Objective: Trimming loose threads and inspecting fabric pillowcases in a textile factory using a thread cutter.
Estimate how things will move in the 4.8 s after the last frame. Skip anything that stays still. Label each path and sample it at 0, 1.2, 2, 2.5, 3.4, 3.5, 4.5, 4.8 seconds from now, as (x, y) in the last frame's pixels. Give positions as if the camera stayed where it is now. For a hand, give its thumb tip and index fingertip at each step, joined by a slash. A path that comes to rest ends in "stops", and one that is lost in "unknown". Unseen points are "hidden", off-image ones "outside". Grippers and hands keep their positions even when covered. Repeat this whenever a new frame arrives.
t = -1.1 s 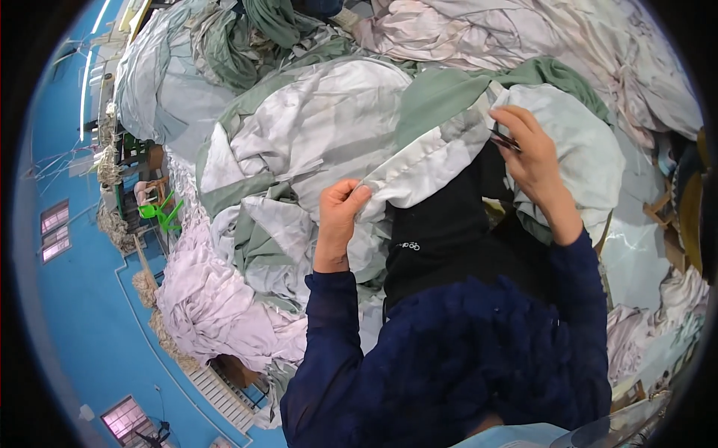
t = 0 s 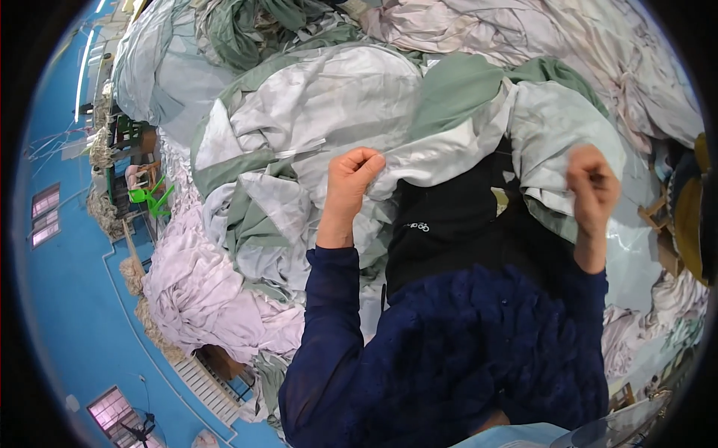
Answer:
green and white fabric pillowcase: (454, 115) (467, 117) (460, 117) (459, 117) (471, 110) stops
black thread cutter: (588, 183) (550, 179) (646, 268) (622, 234) (530, 151) (537, 154) (518, 194) (486, 171)
left hand: (381, 158)/(383, 162) (399, 159)/(400, 163) (392, 161)/(392, 165) (396, 159)/(393, 165) (467, 171)/(466, 155) (467, 172)/(466, 155) (465, 158)/(465, 159) (461, 158)/(459, 159)
right hand: (573, 169)/(573, 173) (525, 177)/(514, 186) (633, 255)/(626, 254) (602, 228)/(607, 211) (505, 154)/(502, 163) (514, 156)/(511, 165) (526, 205)/(533, 187) (491, 183)/(496, 170)

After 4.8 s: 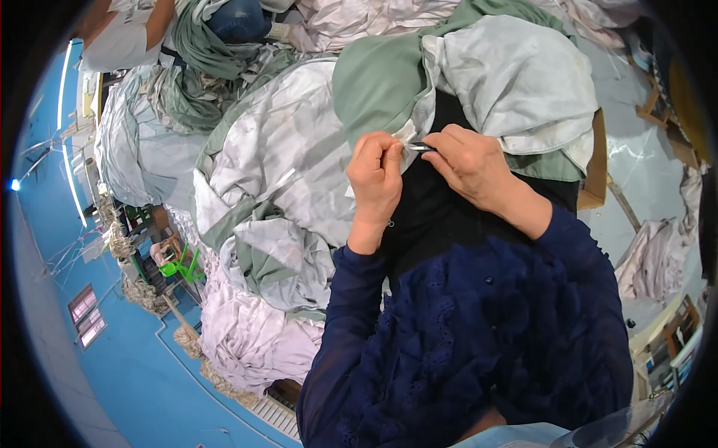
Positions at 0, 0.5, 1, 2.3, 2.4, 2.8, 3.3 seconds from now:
green and white fabric pillowcase: (390, 87) (391, 88) (390, 92) (434, 98) (444, 97) (451, 99) (437, 97)
black thread cutter: (422, 147) (415, 147) (463, 115) (588, 92) (582, 111) (577, 117) (590, 121)
left hand: (396, 144)/(393, 146) (399, 144)/(395, 147) (426, 186)/(418, 178) (342, 194)/(342, 182) (364, 185)/(368, 173) (370, 188)/(370, 182) (306, 195)/(297, 192)
right hand: (434, 156)/(432, 141) (428, 154)/(426, 142) (454, 125)/(454, 99) (589, 84)/(590, 76) (582, 104)/(581, 96) (572, 115)/(576, 108) (586, 114)/(586, 107)

